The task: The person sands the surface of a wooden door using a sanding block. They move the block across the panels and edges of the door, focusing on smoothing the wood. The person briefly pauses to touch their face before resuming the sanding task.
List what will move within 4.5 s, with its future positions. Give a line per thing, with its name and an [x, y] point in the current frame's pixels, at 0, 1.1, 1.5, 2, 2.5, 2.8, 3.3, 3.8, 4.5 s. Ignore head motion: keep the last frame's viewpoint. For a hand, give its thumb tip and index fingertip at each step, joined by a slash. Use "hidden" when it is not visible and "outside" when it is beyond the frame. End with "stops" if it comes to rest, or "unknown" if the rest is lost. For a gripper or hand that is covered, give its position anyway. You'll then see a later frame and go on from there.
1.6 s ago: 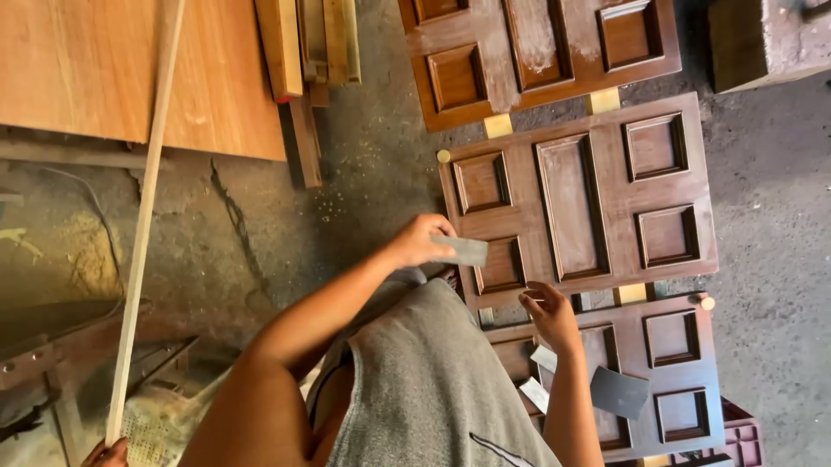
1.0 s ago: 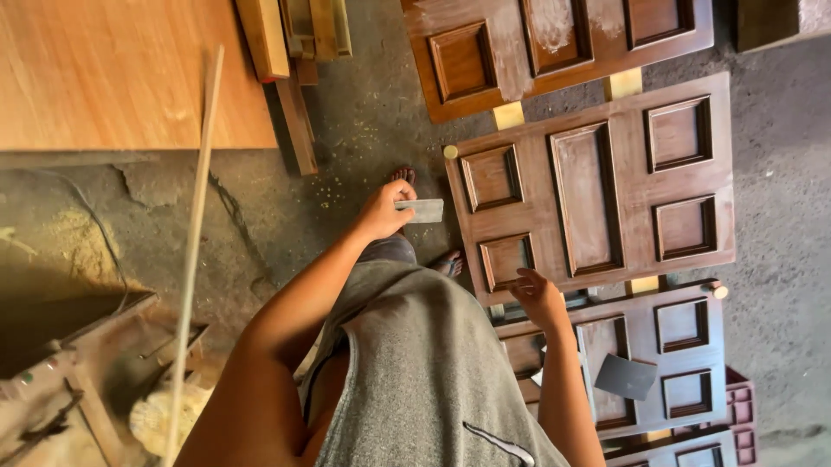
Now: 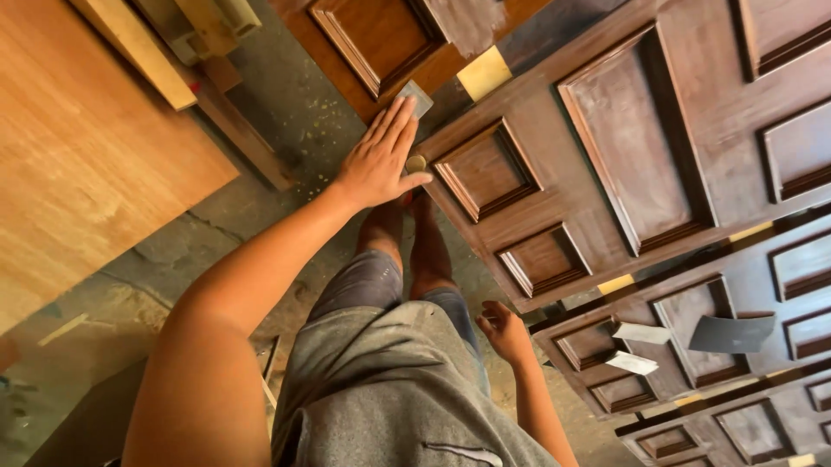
small worn grey sandpaper piece: [412, 102] [393, 105] [386, 105] [459, 51] hidden hidden hidden hidden [420, 82]
left hand: [434, 180]/[417, 113] [470, 154]/[459, 69] [420, 185]/[404, 105] [487, 145]/[475, 57] [536, 104]/[536, 11] [564, 88]/[555, 3] unknown
right hand: [478, 318]/[482, 307] [431, 298]/[436, 296] [425, 293]/[433, 291] [429, 290]/[437, 291] [434, 290]/[441, 293] [434, 291]/[440, 298] [437, 279]/[444, 293] [432, 278]/[438, 289] [424, 277]/[433, 283]

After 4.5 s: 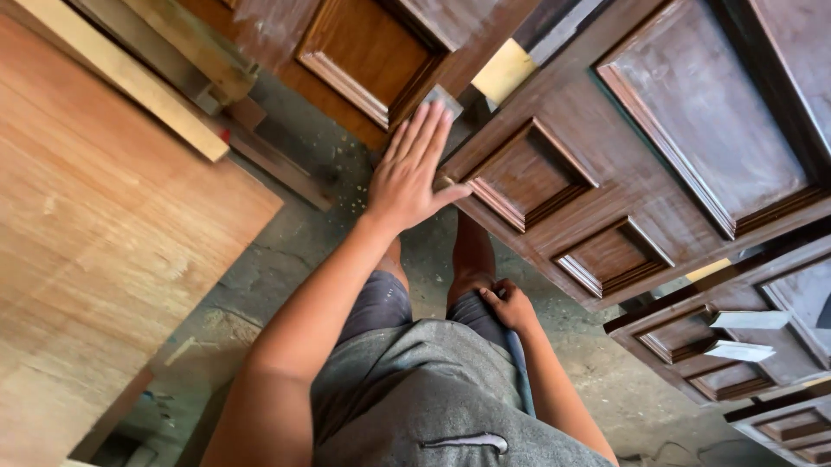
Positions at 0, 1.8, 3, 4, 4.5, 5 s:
right hand: [481, 289]/[492, 291] [474, 289]/[489, 286] [469, 291]/[483, 288] [369, 269]/[384, 262] stops

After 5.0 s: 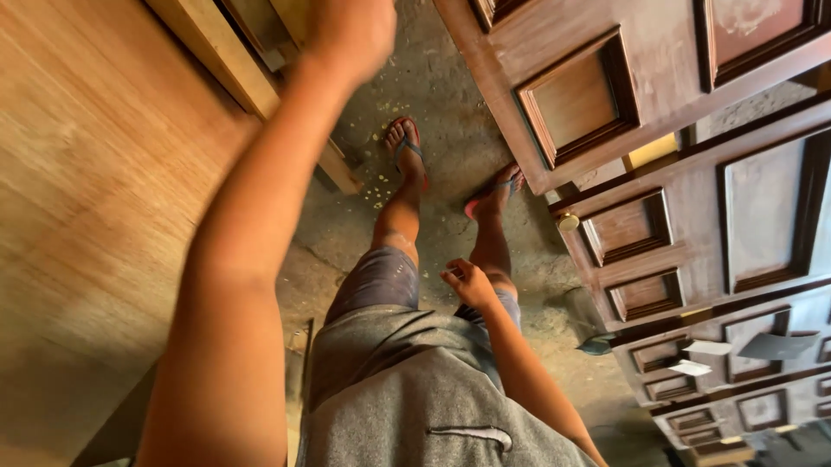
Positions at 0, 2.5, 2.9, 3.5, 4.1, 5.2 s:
small worn grey sandpaper piece: hidden [560, 429] [676, 404] [697, 390] stops
black sandpaper sheet with yellow backing: [776, 346] [776, 346] [776, 346] [776, 346] [802, 384] outside
left hand: [371, 4]/[373, 19] outside outside outside outside outside
right hand: [442, 272]/[447, 268] [546, 425]/[543, 428] [665, 401]/[665, 405] [703, 369]/[701, 372] [800, 392]/[803, 395] outside

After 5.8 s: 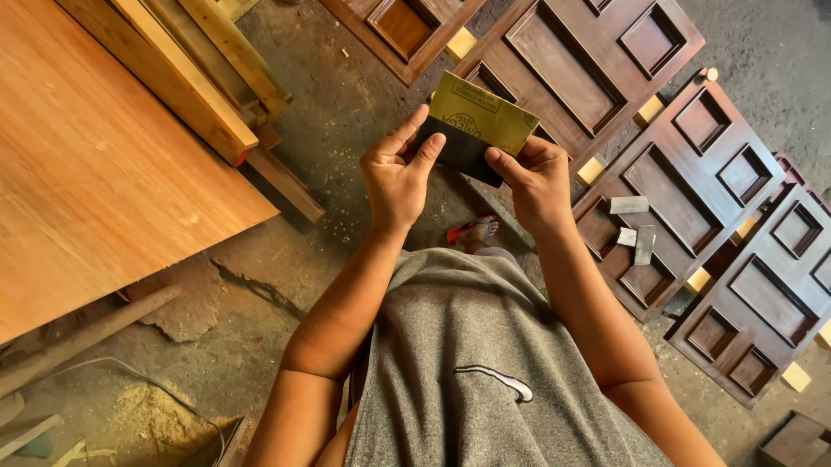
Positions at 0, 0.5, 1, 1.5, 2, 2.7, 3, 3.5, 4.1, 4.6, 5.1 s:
black sandpaper sheet with yellow backing: [475, 128] [484, 178] [496, 200] [502, 211] [495, 219] [475, 182] [465, 118] outside outside outside outside
left hand: [437, 137]/[420, 106] [470, 168]/[467, 121] [470, 174]/[470, 169] [468, 179]/[471, 184] [470, 189]/[454, 214] [457, 190]/[424, 213] [444, 148]/[416, 174] [425, 21]/[411, 46] outside outside outside
right hand: [480, 144]/[486, 141] [488, 181]/[491, 141] [481, 175]/[497, 171] [487, 178]/[505, 182] [481, 180]/[497, 183] [469, 145]/[482, 148] [458, 82]/[469, 88] outside outside outside outside

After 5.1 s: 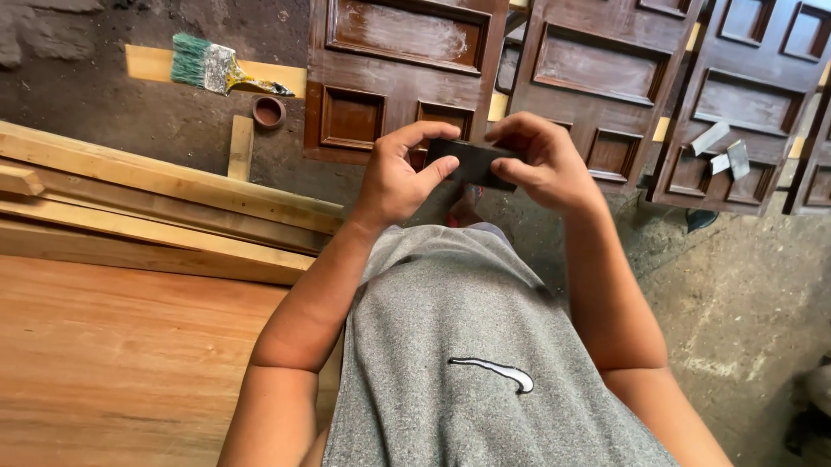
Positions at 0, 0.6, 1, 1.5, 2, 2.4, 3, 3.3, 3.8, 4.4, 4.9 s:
black sandpaper sheet with yellow backing: [473, 163] [465, 182] [459, 186] [450, 176] [503, 163] [507, 190] [497, 179] [483, 123] [383, 35] [375, 39] [372, 40]
left hand: [457, 161]/[457, 126] [460, 170]/[454, 180] [452, 184]/[440, 197] [455, 200]/[435, 229] outside [605, 370]/[594, 370] [524, 201]/[586, 207] [463, 245]/[427, 174] [416, 226]/[390, 219] [436, 224]/[415, 223] [449, 230]/[430, 230]
right hand: [487, 162]/[493, 142] [465, 164]/[468, 173] [465, 162]/[472, 177] [460, 145]/[463, 158] [511, 145]/[516, 158] [508, 177]/[517, 187] [494, 170]/[502, 171] [478, 112]/[475, 105] [393, 41]/[374, 38] [385, 43]/[361, 44] [385, 44]/[361, 45]

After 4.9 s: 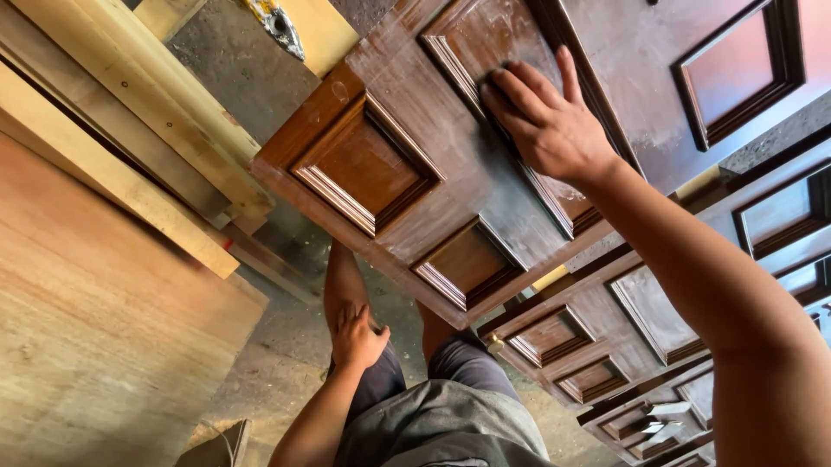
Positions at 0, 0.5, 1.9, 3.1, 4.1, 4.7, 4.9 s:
black sandpaper sheet with yellow backing: [501, 96] [471, 67] [484, 49] [467, 46] [512, 83] [541, 104] [578, 153]
left hand: [387, 327]/[366, 304] [391, 327]/[371, 311] [389, 325]/[373, 322] [388, 323]/[373, 317] [385, 322]/[369, 312] stops
right hand: [513, 118]/[481, 87] [483, 72]/[453, 40] [504, 73]/[479, 26] [482, 50]/[469, 18] [482, 160]/[509, 59] [512, 172]/[530, 77] [546, 218]/[565, 133]

